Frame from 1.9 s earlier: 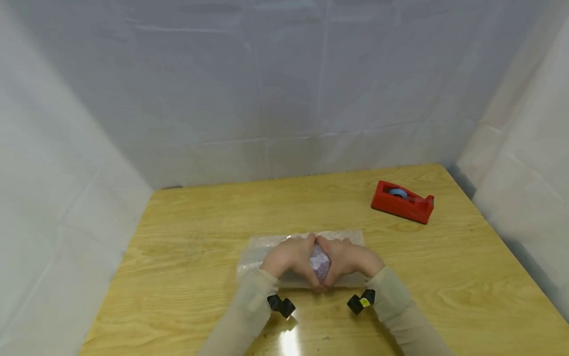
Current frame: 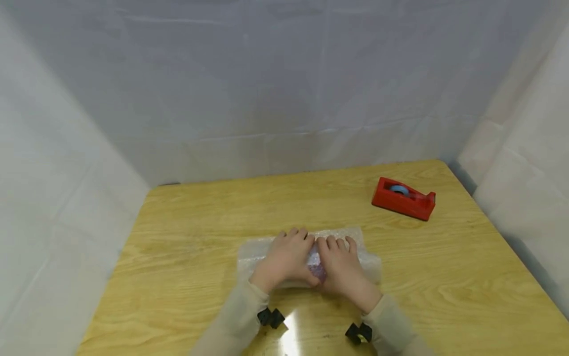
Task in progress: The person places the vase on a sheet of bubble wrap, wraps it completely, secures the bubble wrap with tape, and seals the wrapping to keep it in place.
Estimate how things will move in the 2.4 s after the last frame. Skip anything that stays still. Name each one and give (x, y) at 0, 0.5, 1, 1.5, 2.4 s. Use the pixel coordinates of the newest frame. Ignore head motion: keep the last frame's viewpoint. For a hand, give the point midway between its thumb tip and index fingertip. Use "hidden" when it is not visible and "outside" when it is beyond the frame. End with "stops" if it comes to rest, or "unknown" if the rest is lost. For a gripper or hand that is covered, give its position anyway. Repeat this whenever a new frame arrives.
left hand: (309, 259) (307, 254) (305, 253) (306, 247) unknown
right hand: (308, 262) (306, 259) (308, 248) (309, 249) unknown

